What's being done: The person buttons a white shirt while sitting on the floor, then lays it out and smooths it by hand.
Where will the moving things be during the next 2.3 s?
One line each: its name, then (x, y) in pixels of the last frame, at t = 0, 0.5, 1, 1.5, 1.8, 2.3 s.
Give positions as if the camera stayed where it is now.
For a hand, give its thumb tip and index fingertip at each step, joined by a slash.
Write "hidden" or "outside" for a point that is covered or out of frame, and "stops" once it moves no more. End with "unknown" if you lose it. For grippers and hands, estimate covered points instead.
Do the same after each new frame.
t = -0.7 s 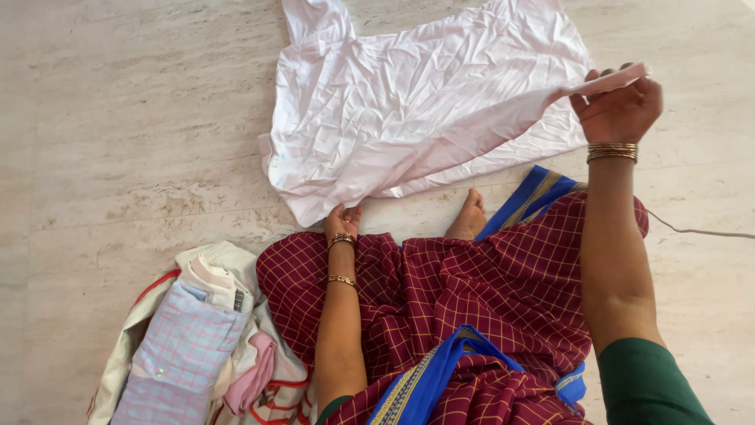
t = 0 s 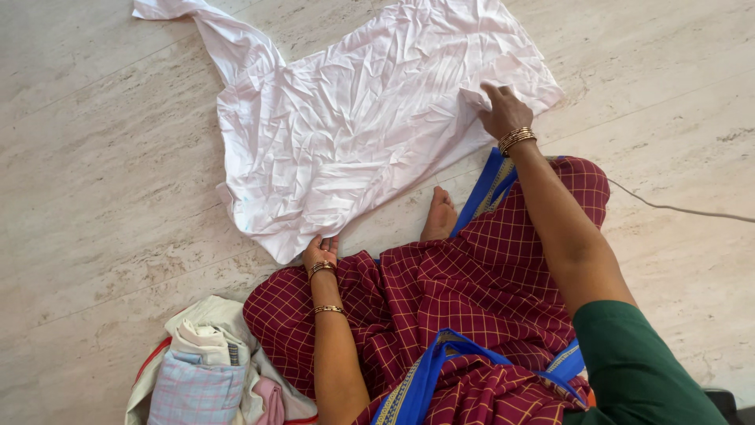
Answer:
right hand: (482, 107)/(490, 95) (537, 85)/(528, 78) (554, 79)/(554, 60) (527, 102)/(538, 94) (540, 70)/(545, 62) (531, 80)/(540, 71)

